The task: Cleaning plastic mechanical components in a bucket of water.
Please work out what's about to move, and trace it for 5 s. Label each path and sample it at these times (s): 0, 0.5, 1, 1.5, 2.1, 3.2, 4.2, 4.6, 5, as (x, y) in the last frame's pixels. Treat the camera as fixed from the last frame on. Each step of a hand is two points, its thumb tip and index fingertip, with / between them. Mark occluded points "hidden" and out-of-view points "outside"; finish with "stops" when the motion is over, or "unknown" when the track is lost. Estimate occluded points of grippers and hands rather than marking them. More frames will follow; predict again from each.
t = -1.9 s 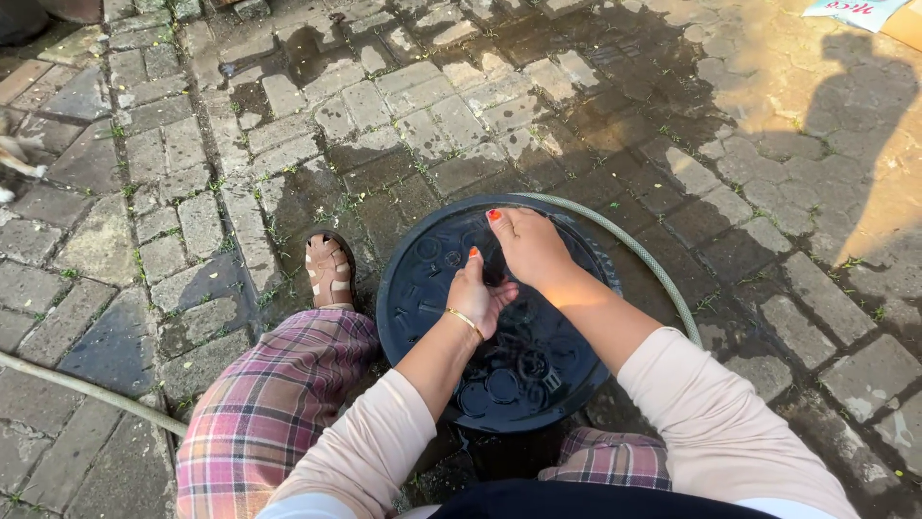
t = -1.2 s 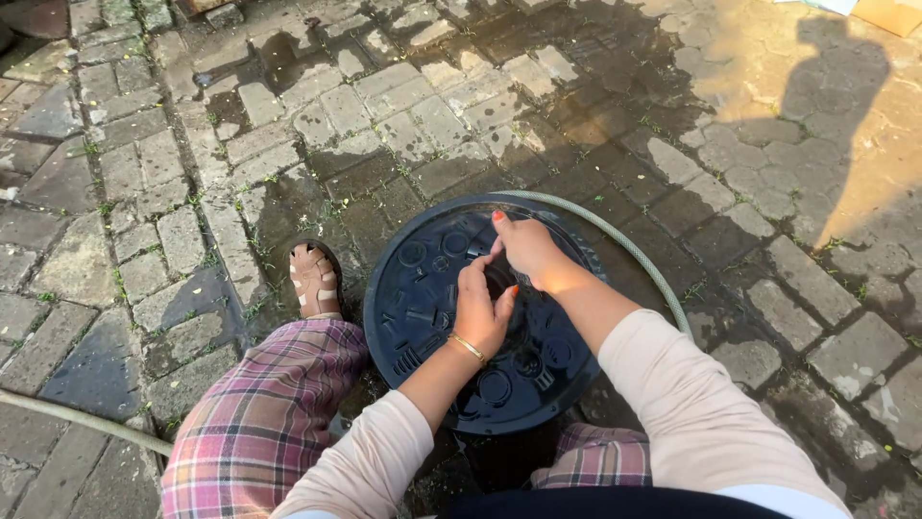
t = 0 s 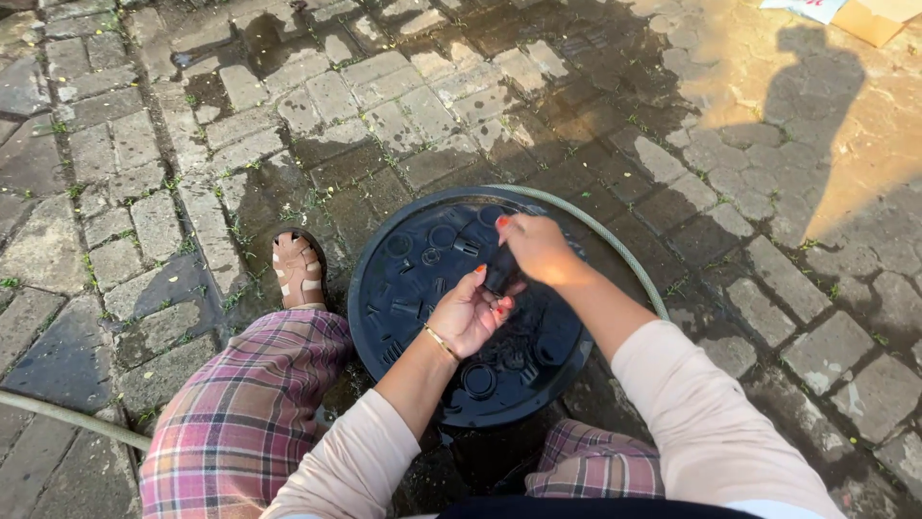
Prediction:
green mesh scrubber: (507, 259) (502, 257) (516, 248) (542, 260) (561, 249) (589, 234) (530, 235) (507, 236) (534, 212)
black slotted plastic cup: (498, 274) (494, 275) (491, 266) (476, 271) (460, 277) hidden hidden hidden hidden
black slotted plastic cup: hidden hidden hidden hidden hidden (560, 287) (502, 278) (494, 273) (497, 261)
left hand: (477, 266)/(503, 270) (480, 262)/(500, 263) (475, 260)/(490, 268) (498, 293)/(478, 277) (521, 342)/(516, 290) (572, 306)/(567, 292) (498, 251)/(525, 269) (478, 239)/(516, 273) (476, 233)/(435, 183)
right hand: (499, 226)/(503, 246) (501, 206)/(484, 204) (533, 197)/(508, 230) (557, 204)/(543, 224) (586, 196)/(561, 216) (611, 182)/(598, 200) (511, 224)/(506, 239) (495, 221)/(487, 243) (516, 210)/(523, 216)

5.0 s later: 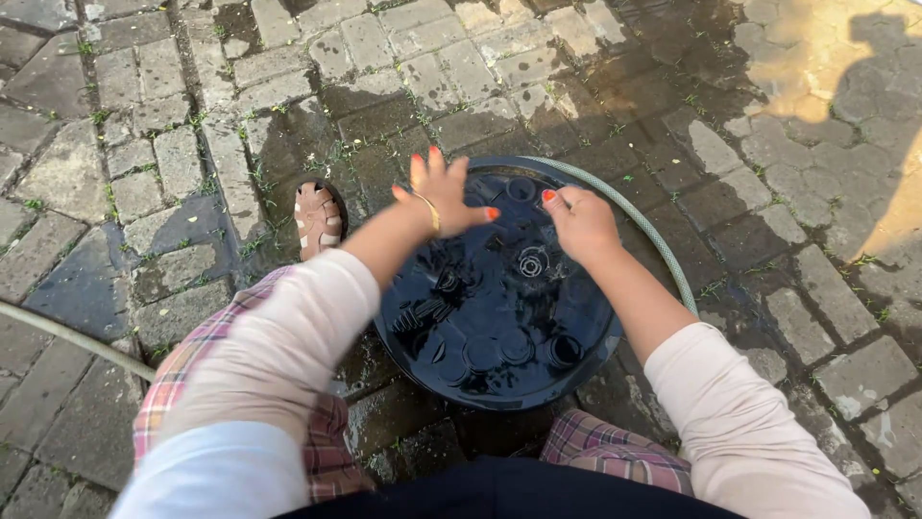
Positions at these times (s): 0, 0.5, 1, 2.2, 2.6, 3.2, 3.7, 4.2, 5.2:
green mesh scrubber: (563, 203) (568, 227) (572, 253) (603, 231) (531, 263) (549, 304) (556, 333) hidden hidden
black slotted plastic cup: hidden hidden hidden (554, 220) (525, 276) (479, 242) (464, 245) hidden hidden
left hand: (499, 219)/(461, 159) (262, 340)/(272, 304) (439, 367)/(426, 297) (549, 248)/(553, 215) (540, 288)/(538, 282) (495, 247)/(487, 223) (480, 244)/(465, 231) (507, 270)/(487, 250) (536, 291)/(526, 268)
right hand: (544, 199)/(550, 206) (548, 306)/(537, 293) (564, 206)/(554, 227) (599, 164)/(587, 194) (525, 222)/(527, 253) (539, 316)/(543, 304) (549, 361)/(550, 356) (551, 287)/(547, 271) (596, 302)/(599, 301)

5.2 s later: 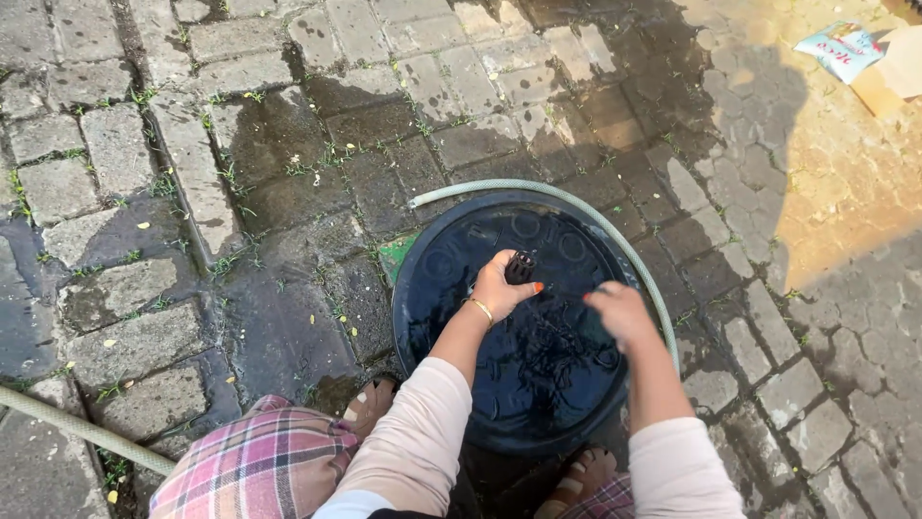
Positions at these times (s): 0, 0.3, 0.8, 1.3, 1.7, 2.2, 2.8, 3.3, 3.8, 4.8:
green mesh scrubber: hidden (544, 263) (548, 258) (563, 237) (564, 246) (566, 258) (592, 275) (580, 285) (567, 296) (593, 304)
black slotted plastic cup: (519, 268) (521, 275) (524, 287) (515, 256) hidden hidden hidden hidden hidden hidden
black slotted plastic cup: hidden hidden hidden hidden hidden hidden hidden hidden (538, 266) (529, 287)
left hand: (539, 288)/(528, 263) (541, 304)/(538, 275) (528, 300)/(531, 279) (510, 229)/(516, 258) (517, 266)/(516, 249) (540, 244)/(541, 243) (506, 261)/(504, 266) (508, 277)/(485, 248) (546, 266)/(535, 261) (540, 278)/(534, 270)
right hand: (589, 299)/(590, 296) (533, 264)/(535, 257) (539, 252)/(544, 263) (555, 230)/(562, 235) (545, 287)/(558, 263) (547, 269)/(544, 251) (581, 271)/(578, 272) (536, 314)/(535, 302) (551, 310)/(557, 276) (608, 268)/(596, 265)

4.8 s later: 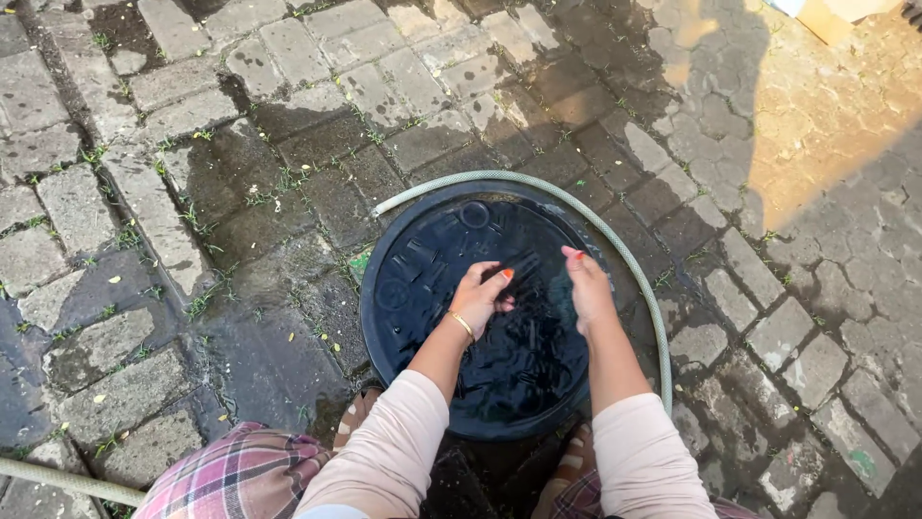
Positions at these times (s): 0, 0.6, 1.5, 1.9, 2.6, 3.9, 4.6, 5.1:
green mesh scrubber: (565, 288) (519, 253) (569, 258) (577, 256) (526, 254) hidden (546, 269) (541, 249)
black slotted plastic cup: hidden hidden hidden hidden hidden hidden (469, 244) (500, 276)
left hand: (507, 271)/(502, 264) (502, 263)/(496, 265) (476, 259)/(483, 269) (498, 264)/(497, 275) (460, 247)/(470, 262) (467, 258)/(455, 239) (484, 247)/(487, 247) (501, 269)/(509, 267)
right hand: (573, 251)/(563, 249) (514, 247)/(523, 232) (554, 256)/(559, 245) (554, 245)/(550, 249) (512, 243)/(514, 246) (528, 304)/(532, 295) (547, 231)/(540, 241) (536, 226)/(536, 249)

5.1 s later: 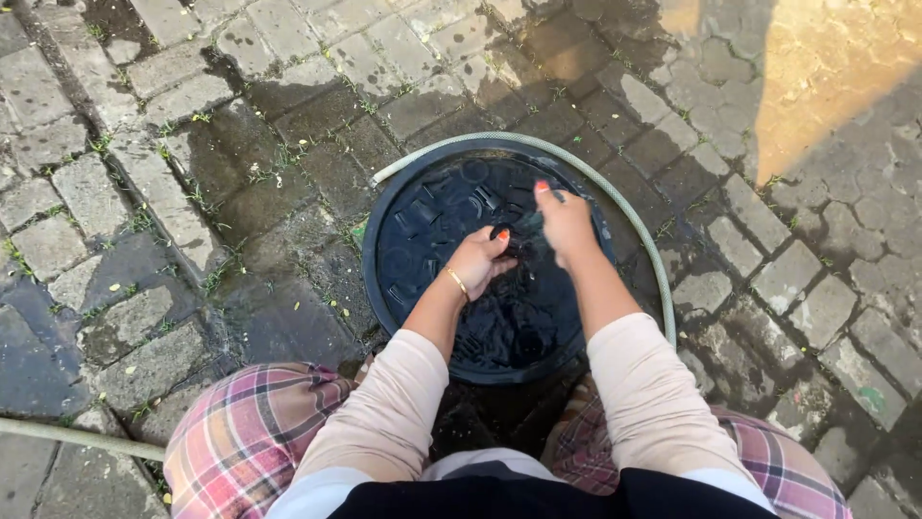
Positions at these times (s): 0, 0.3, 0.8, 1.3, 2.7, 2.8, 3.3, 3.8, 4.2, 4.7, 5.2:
green mesh scrubber: (545, 211) (555, 283) (516, 263) (528, 243) hidden hidden (543, 233) (515, 222) (507, 202) hidden hidden
black slotted plastic cup: hidden hidden (483, 255) (502, 250) hidden hidden hidden hidden hidden hidden hidden
black slotted plastic cup: hidden hidden hidden hidden (459, 224) (454, 224) (504, 226) (497, 217) (481, 224) (498, 195) (498, 195)
left hand: (505, 233)/(513, 231) (498, 263)/(462, 246) (500, 267)/(475, 249) (517, 244)/(513, 239) (468, 246)/(456, 212) (465, 245)/(453, 213) (515, 221)/(488, 216) (500, 212)/(489, 209) (459, 207)/(472, 209) (458, 179)/(458, 185) (483, 213)/(482, 216)
right hand: (538, 188)/(539, 211) (542, 305)/(557, 281) (502, 285)/(508, 260) (515, 263)/(507, 230) (524, 261)/(521, 245) (526, 258)/(524, 250) (527, 220)/(526, 213) (504, 175)/(503, 195) (500, 184)/(503, 195) (524, 309)/(529, 298) (527, 299)/(527, 296)

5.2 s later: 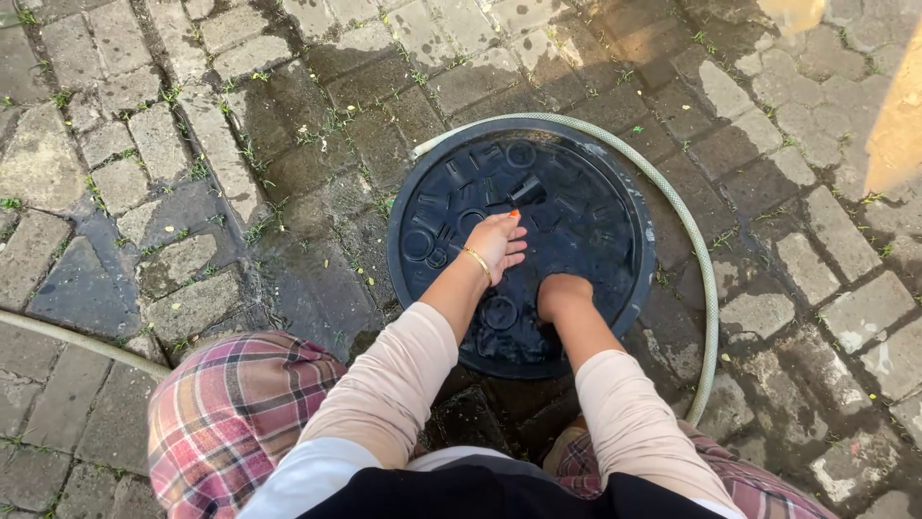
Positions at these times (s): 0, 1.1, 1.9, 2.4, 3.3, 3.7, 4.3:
green mesh scrubber: hidden hidden (590, 209) (574, 239) (555, 198) (601, 220) (588, 200)
black slotted plastic cup: hidden hidden (516, 249) (549, 231) (552, 229) (527, 228) (553, 230)
left hand: (517, 213)/(517, 216) (514, 264)/(511, 255) (522, 253)/(519, 240) (563, 261)/(547, 213) (565, 250)/(561, 224) (550, 243)/(524, 222) (563, 256)/(547, 204)
right hand: (553, 305)/(554, 302) (526, 331)/(538, 313) (597, 219)/(598, 216) (555, 227)/(557, 209) (529, 202)/(544, 191) (597, 240)/(596, 214) (568, 222)/(575, 210)

